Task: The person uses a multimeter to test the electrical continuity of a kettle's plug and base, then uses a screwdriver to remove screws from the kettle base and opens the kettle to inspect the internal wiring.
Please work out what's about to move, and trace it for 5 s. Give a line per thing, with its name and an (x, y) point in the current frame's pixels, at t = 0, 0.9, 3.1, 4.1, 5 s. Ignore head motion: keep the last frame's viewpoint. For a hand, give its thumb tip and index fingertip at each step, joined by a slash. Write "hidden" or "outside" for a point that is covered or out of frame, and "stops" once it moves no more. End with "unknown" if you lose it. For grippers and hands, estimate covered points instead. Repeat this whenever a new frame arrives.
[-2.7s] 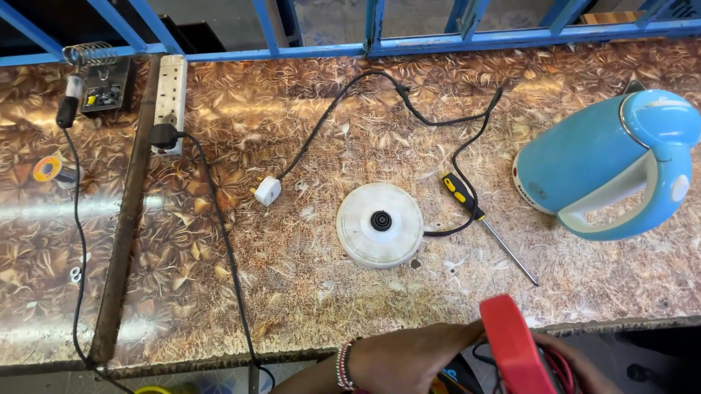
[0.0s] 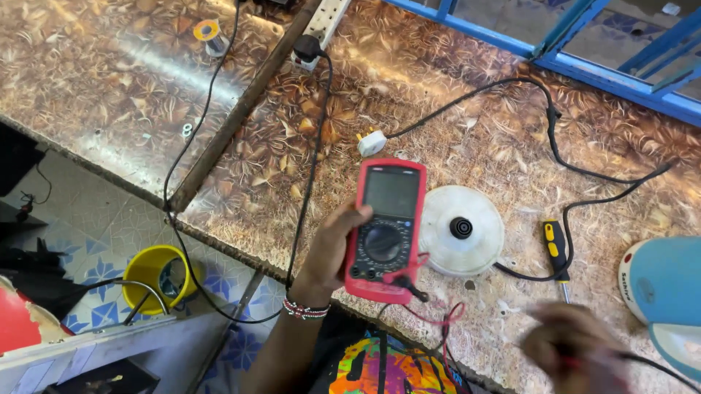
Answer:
red digital multimeter: (386, 230) (403, 250) (264, 144) (273, 137) (273, 137)
red test probe: (575, 363) hidden (582, 343) (680, 372) (553, 301)
black test probe: (608, 355) hidden (605, 351) (243, 186) (375, 258)
white three-pin plug: (371, 143) (371, 143) (371, 143) (371, 143) (392, 211)
left hand: (360, 206)/(382, 194) (366, 246)/(390, 204) (265, 130)/(252, 145) (267, 167)/(286, 160) (395, 242)/(396, 239)
right hand: (554, 366)/(505, 327) (405, 307)/(404, 272) (584, 356)/(576, 315) outside (547, 279)/(545, 267)

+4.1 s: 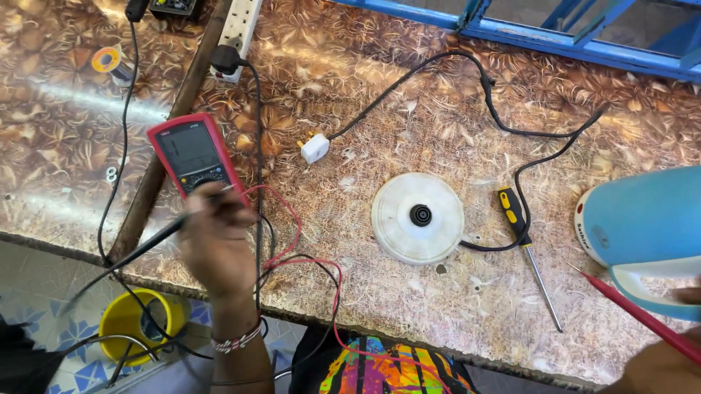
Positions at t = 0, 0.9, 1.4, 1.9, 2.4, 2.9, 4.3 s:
red test probe: (641, 315) (512, 280) (442, 249) (466, 247) (461, 221) (449, 213) (459, 210)
black test probe: (164, 233) (336, 271) (319, 256) (327, 252) (332, 253) stops
white three-pin plug: (314, 148) (348, 216) (352, 217) stops
left hand: (189, 205)/(211, 193) (353, 250)/(354, 246) (337, 237)/(334, 209) (348, 228)/(337, 222) stops
right hand: (654, 337)/(671, 278) (503, 260)/(501, 246) (419, 242)/(419, 228) (451, 237)/(446, 224) (449, 212)/(442, 205) (427, 210)/(422, 200) (440, 205)/(433, 200)

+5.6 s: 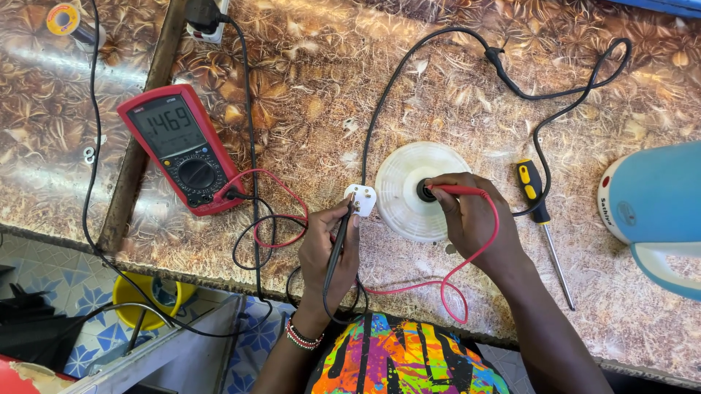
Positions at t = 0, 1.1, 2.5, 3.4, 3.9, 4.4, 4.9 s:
red test probe: (457, 190) (456, 191) (456, 192) (491, 196) (473, 195) stops
left hand: (355, 218)/(344, 213) (355, 218)/(343, 213) (354, 219)/(343, 214) (370, 221)/(362, 214) stops
right hand: (434, 188)/(430, 178) (435, 189)/(431, 181) (432, 189)/(430, 180) (470, 188)/(462, 179) (450, 192)/(447, 183) (446, 195)/(443, 186) (445, 194)/(443, 187)

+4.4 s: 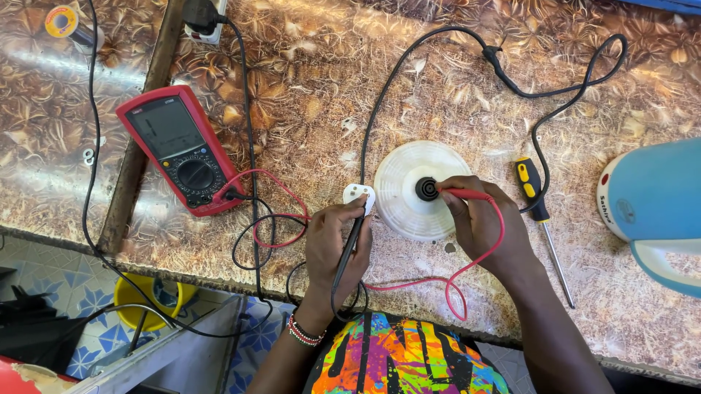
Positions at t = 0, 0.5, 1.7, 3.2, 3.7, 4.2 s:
red test probe: (466, 193) (467, 192) (476, 185) (501, 245) stops
black test probe: (348, 251) (348, 251) (346, 250) (320, 246) (330, 241) (335, 235)
white three-pin plug: (359, 198) (357, 199) (356, 199) (397, 202) stops
blue electric kettle: (655, 208) (655, 208) (655, 208) (655, 208) (655, 208) outside
left hand: (367, 218)/(360, 212) (367, 219)/(361, 213) (367, 219)/(360, 214) (336, 226)/(331, 204) (313, 231)/(311, 214) (327, 246)/(325, 230)
right hand: (444, 193)/(441, 185) (443, 193)/(441, 186) (452, 183)/(449, 178) (514, 265)/(503, 230) outside outside

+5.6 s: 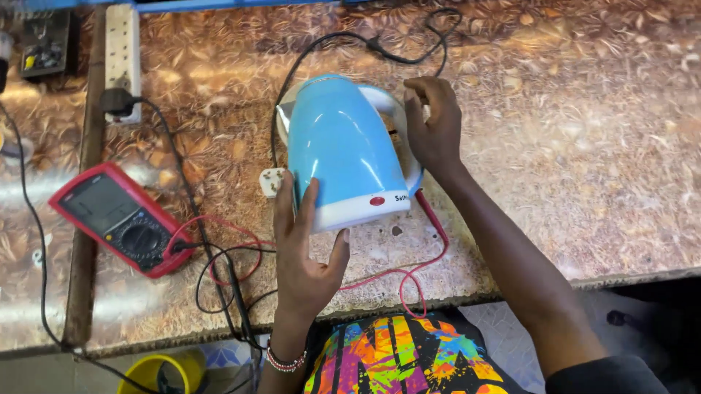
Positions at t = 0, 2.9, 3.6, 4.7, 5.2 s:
red test probe: (430, 216) (435, 224) (535, 171) (471, 216) (478, 213)
black test probe: (238, 298) hidden (263, 243) (378, 220) (384, 208)
blue electric kettle: (345, 153) (393, 118) (393, 118) (393, 118) (399, 124)
right hand: (412, 97)/(405, 91) (459, 213)/(432, 208) (528, 168)/(511, 195) (453, 199)/(446, 180) (448, 183)/(458, 177)

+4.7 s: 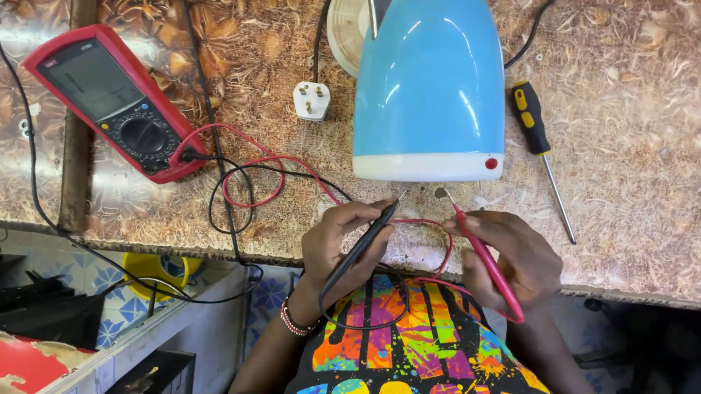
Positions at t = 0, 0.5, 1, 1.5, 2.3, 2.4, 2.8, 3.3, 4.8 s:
red test probe: (486, 260) (499, 254) (478, 235) (476, 233) (479, 231) (479, 230) (479, 230) (643, 170) (599, 263)
black test probe: (360, 247) (373, 231) (375, 225) (380, 227) (378, 228) (377, 228) (376, 228) (375, 228) (373, 223)
left hand: (384, 231)/(374, 210) (403, 206)/(388, 202) (403, 198)/(393, 188) stops
right hand: (470, 253)/(469, 221) (470, 221)/(488, 217) (450, 205)/(457, 197) (451, 198)/(456, 191) (454, 198)/(456, 192) (453, 198)/(457, 191) (454, 197)/(458, 190) (628, 140)/(594, 131) (596, 247)/(561, 170)

